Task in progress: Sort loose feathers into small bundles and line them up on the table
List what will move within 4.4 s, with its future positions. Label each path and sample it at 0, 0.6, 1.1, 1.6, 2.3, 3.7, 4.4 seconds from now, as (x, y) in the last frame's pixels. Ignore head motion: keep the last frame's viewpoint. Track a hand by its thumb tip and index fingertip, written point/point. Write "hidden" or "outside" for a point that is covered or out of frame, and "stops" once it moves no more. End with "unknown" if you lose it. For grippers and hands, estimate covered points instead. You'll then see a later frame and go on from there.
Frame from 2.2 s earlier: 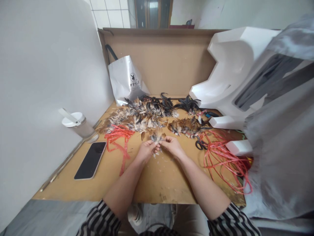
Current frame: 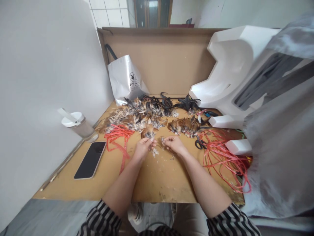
small bundle of brown feathers: (149, 134) (154, 136) (154, 135) (155, 136) (147, 132) (153, 135) (154, 136)
left hand: (154, 139)/(155, 141) (158, 143)/(159, 143) (158, 143)/(159, 145) (159, 143)/(160, 147) (152, 139)/(153, 141) (157, 142)/(158, 141) (157, 143)/(159, 144)

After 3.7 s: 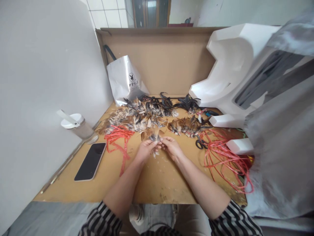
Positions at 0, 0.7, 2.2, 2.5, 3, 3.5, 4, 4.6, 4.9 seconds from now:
small bundle of brown feathers: (154, 136) (154, 136) (144, 132) (144, 132) (148, 134) (152, 136) (152, 135) (154, 137) (155, 137)
single brown feather with white base: hidden hidden (154, 151) (157, 144) (160, 137) (160, 138) (158, 137) hidden hidden
left hand: (157, 142)/(159, 142) (158, 143)/(160, 144) (149, 138)/(150, 137) (150, 138)/(151, 137) (153, 141)/(154, 141) (156, 143)/(157, 144) (156, 142)/(158, 142) (158, 144)/(160, 145) (158, 144)/(160, 147)
right hand: (160, 139)/(161, 141) (159, 140)/(160, 142) (158, 153)/(158, 153) (161, 148)/(160, 150) (162, 141)/(164, 141) (162, 141)/(163, 141) (161, 139)/(161, 142) stops

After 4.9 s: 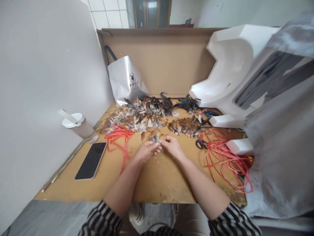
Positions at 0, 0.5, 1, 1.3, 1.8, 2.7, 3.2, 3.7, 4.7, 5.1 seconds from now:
single tan feather: hidden hidden (160, 144) (159, 138) (161, 137) hidden hidden hidden hidden hidden
right hand: (159, 140)/(161, 142) (159, 140)/(161, 142) (163, 149)/(164, 151) (162, 143)/(163, 144) (162, 142)/(163, 142) (160, 142)/(162, 144) (158, 142)/(162, 144) (160, 141)/(163, 143) (159, 140)/(162, 143) (160, 143)/(163, 144)

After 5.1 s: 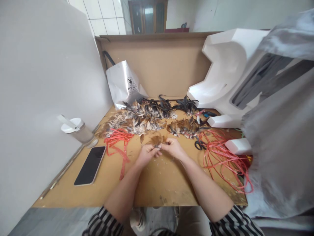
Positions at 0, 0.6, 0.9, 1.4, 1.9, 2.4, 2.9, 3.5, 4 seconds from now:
small bundle of brown feathers: (156, 141) (154, 139) (141, 134) (137, 133) (147, 138) (148, 137) (149, 138) (147, 137) (150, 139)
left hand: (159, 149)/(161, 150) (157, 145)/(157, 149) (146, 139)/(148, 141) (144, 138)/(144, 137) (154, 143)/(155, 142) (154, 143)/(156, 144) (155, 143)/(156, 145) (153, 143)/(154, 143) (156, 145)/(158, 145)

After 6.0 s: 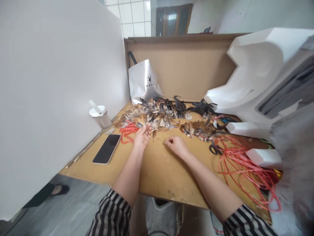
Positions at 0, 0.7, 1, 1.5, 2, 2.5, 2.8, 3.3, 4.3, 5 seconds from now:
small bundle of brown feathers: (141, 123) (141, 124) (141, 124) (141, 124) (142, 124) (143, 125) (145, 125) (146, 124) (158, 129) (164, 131)
clump of brown and grey feathers: hidden hidden hidden hidden (171, 120) (171, 122) (164, 143) (169, 149) stops
left hand: (146, 126)/(147, 125) (146, 127)/(147, 125) (147, 127)/(147, 126) (147, 127)/(148, 126) (148, 128)/(148, 126) (149, 128)/(149, 127) (151, 129)/(152, 128) (150, 129)/(151, 127) (162, 136)/(163, 135) (167, 140)/(167, 140)
right hand: (166, 142)/(166, 144) (162, 131)/(163, 133) (168, 121)/(174, 122) (162, 123)/(166, 119) (172, 119)/(174, 118) (172, 121)/(174, 119) (169, 138)/(171, 133) (181, 138)/(182, 139) (176, 137)/(176, 136) (171, 138)/(171, 136)

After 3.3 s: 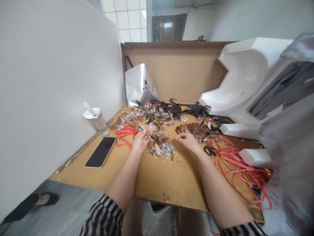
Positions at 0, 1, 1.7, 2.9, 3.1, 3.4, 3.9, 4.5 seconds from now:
small bundle of brown feathers: (141, 126) (154, 131) (159, 132) (157, 133) (158, 132) (159, 133) stops
left hand: (146, 130)/(146, 129) (157, 137)/(159, 137) (162, 141)/(163, 141) (161, 139)/(161, 139) (160, 138)/(162, 137) (162, 139)/(164, 138) (163, 140)/(165, 142) (166, 141)/(167, 144)
right hand: (176, 139)/(177, 141) (171, 138)/(172, 138) (167, 139)/(167, 138) (166, 141)/(165, 142) (167, 137)/(165, 140) (167, 136)/(165, 138) (165, 138)/(164, 137) (165, 138)/(167, 142)

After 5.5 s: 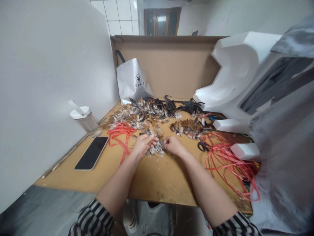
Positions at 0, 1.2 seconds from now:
right hand: (165, 146)/(165, 147) (159, 137)/(160, 137)

